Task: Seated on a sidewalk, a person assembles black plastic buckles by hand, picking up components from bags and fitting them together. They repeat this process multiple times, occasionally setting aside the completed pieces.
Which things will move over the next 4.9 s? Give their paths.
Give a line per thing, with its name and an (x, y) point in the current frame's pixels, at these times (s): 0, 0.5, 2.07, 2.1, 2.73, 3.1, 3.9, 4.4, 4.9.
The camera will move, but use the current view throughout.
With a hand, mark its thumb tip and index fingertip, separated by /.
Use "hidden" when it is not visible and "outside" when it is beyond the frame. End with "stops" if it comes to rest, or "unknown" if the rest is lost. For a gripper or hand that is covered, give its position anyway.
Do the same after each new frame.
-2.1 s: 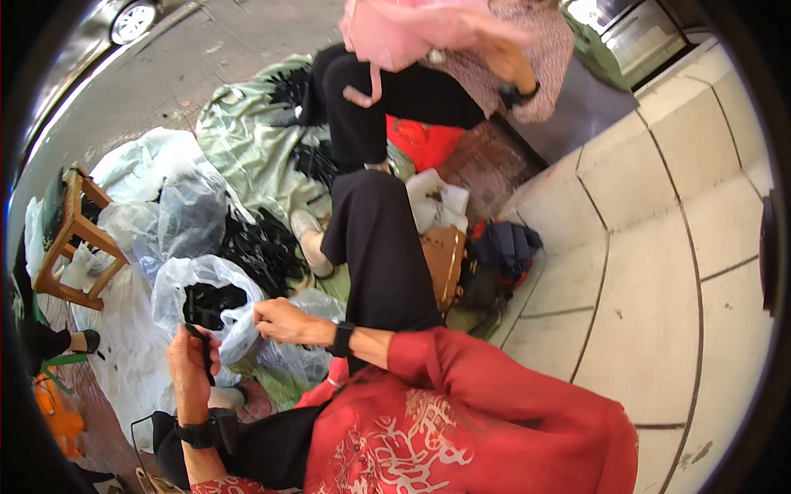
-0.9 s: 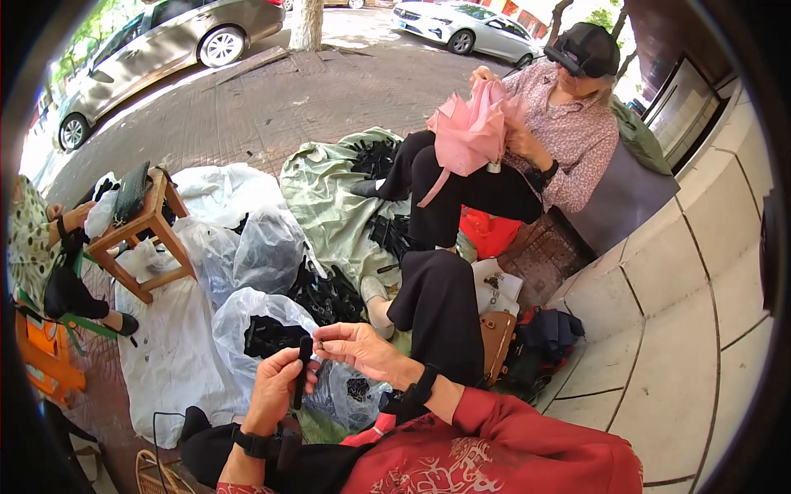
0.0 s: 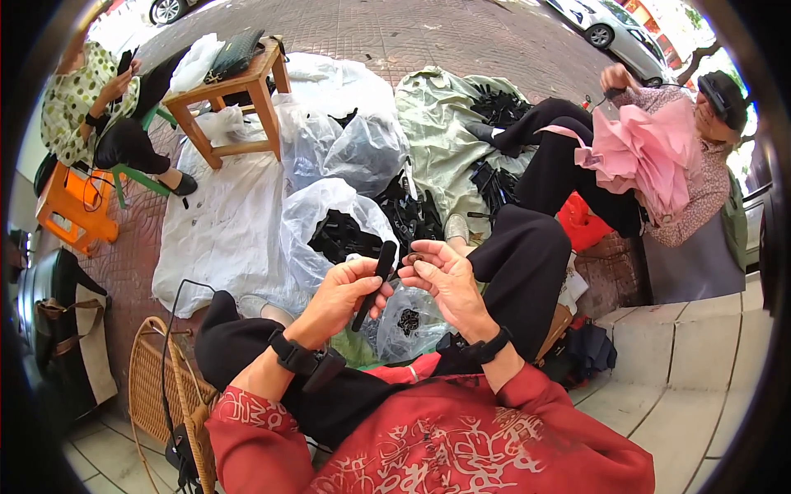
short black strap: (374, 284) (377, 285) (392, 280) (392, 280) (397, 284) (403, 289) (418, 290) (415, 295) (427, 304)
small metal buckle: (409, 259) (416, 259) (399, 276) (399, 277) (409, 278) (398, 291) (401, 283) (400, 295) (412, 306)
left hand: (379, 275)/(389, 272) (370, 263)/(383, 280) (387, 288)/(384, 280) (387, 288)/(384, 281) (386, 289)/(386, 292) (392, 295)/(391, 301) (392, 273)/(386, 274) (396, 295)/(393, 300) (397, 310)/(401, 308)
right hand: (421, 260)/(411, 248) (427, 259)/(421, 251) (412, 282)/(407, 266) (411, 283)/(407, 267) (412, 286)/(404, 268) (408, 296)/(398, 279) (408, 297)/(405, 278) (403, 304)/(400, 284) (414, 321)/(407, 299)

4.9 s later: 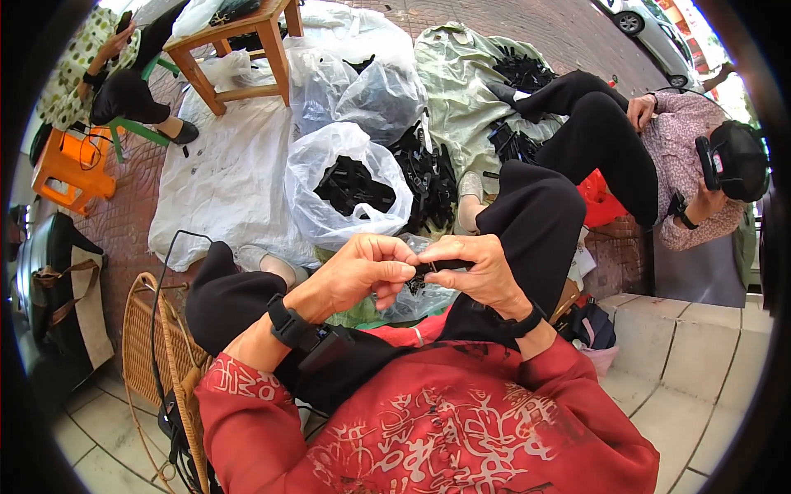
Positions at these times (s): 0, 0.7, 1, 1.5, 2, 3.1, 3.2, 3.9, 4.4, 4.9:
short black strap: (445, 264) (449, 263) (447, 265) (434, 268) (423, 270) (427, 268) (425, 267) (430, 273) (418, 270) (435, 285)

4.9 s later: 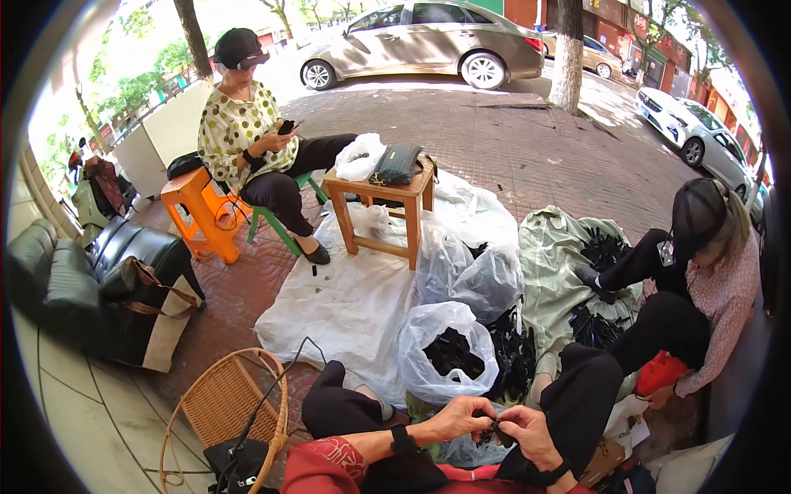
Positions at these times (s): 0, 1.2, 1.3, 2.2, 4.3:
left hand: (491, 421)/(494, 420) (490, 416)/(493, 417) (493, 418)/(495, 419) (472, 428)/(474, 431) (493, 426)/(489, 432)
right hand: (500, 423)/(500, 418) (496, 420)/(499, 417) (498, 422)/(501, 419) (476, 430)/(478, 427) (501, 431)/(498, 424)

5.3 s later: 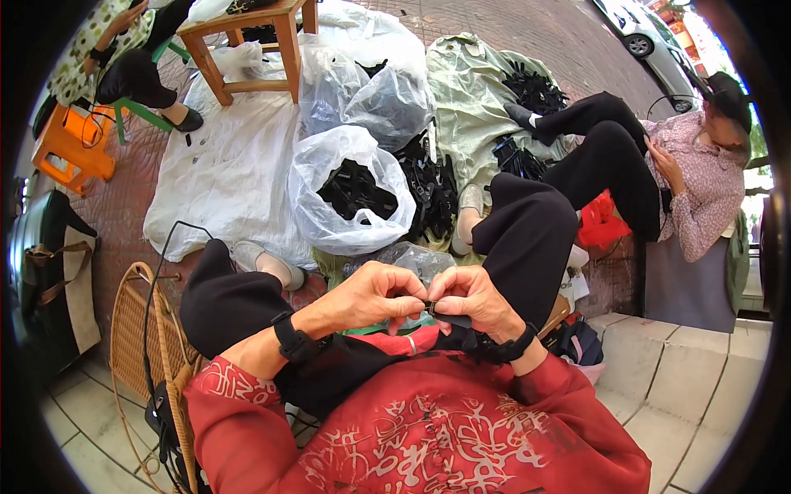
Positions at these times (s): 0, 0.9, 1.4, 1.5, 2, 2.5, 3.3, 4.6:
short black strap: (450, 317) (442, 314) (449, 320) (448, 321) (436, 308) (440, 301) (440, 305) (438, 319)
right hand: (440, 304)/(434, 297) (435, 300)/(430, 292) (436, 307)/(433, 300) (435, 308)/(430, 302) (427, 318)/(422, 301) (430, 311)/(424, 290) stops

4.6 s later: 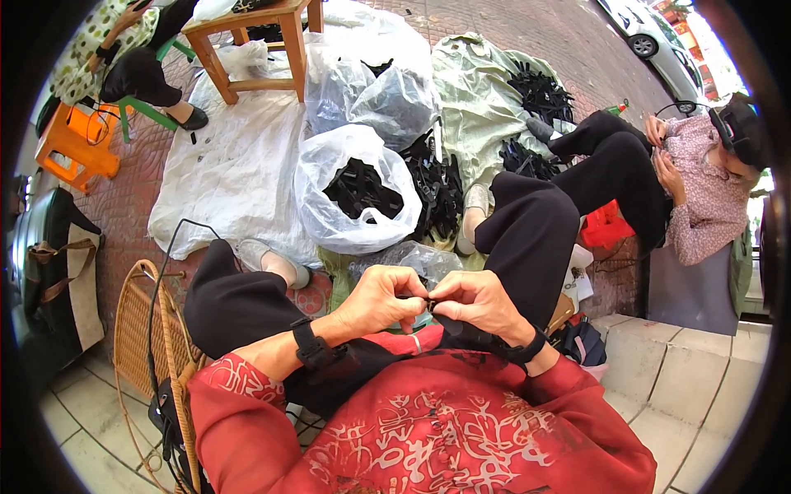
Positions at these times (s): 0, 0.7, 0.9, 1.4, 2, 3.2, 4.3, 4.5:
short black strap: (444, 319) (440, 318) (444, 313) (423, 288) (427, 274) (439, 273) (460, 325) (459, 318)
small metal buckle: (430, 304) (425, 300) (425, 296) (424, 284) (424, 267) hidden (440, 331) (440, 325)
left hand: (422, 303)/(421, 303) (421, 299)/(422, 302) (425, 299)/(425, 299) (411, 276)/(412, 272) (429, 289)/(439, 259) (430, 291)/(429, 261) (441, 333)/(438, 341) (437, 329)/(440, 335)
right hand: (440, 308)/(434, 299) (431, 300)/(433, 295) (433, 295)/(436, 292) (431, 286)/(429, 294) (447, 273)/(439, 290) (446, 291)/(446, 251) (453, 335)/(452, 322) (450, 332)/(448, 316)

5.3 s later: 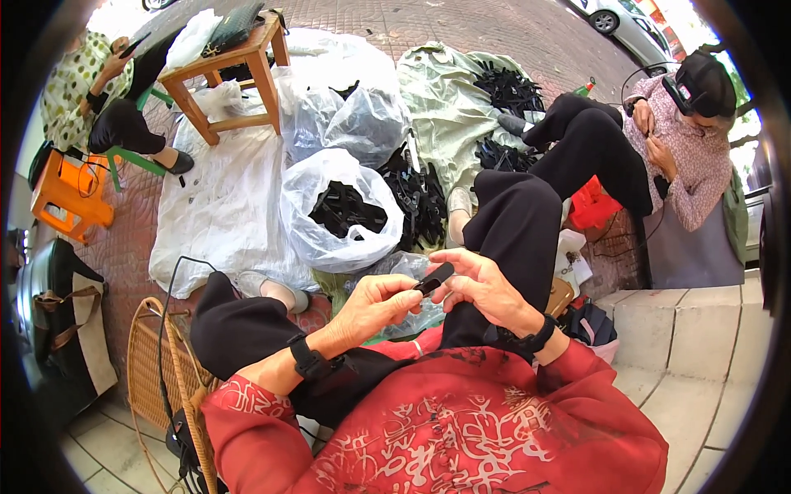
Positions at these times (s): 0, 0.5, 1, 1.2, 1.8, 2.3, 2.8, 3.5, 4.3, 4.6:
short black strap: (434, 279) (427, 276) (426, 264) (424, 281) (425, 267) (413, 282) (412, 286) (415, 257) (399, 270) (438, 267)
small metal buckle: (421, 288) (419, 285) (428, 276) (430, 274) (429, 263) (427, 264) (431, 271) (432, 275) hidden hidden
left hand: (419, 294)/(423, 306) (413, 287)/(425, 293) (422, 286)/(424, 272) (426, 287)/(428, 263) (428, 273)/(425, 253) (426, 273)/(420, 258) (423, 275)/(416, 261) (426, 280)/(416, 279) (396, 276)/(400, 266) (436, 273)/(437, 269)
right hand: (448, 282)/(433, 260) (449, 282)/(449, 253) (441, 272)/(436, 265) (442, 266)/(437, 258) (440, 253)/(439, 237) (438, 269)/(431, 258) (444, 280)/(443, 269) (440, 278)/(437, 265) (414, 278)/(401, 269) (444, 272)/(440, 266)

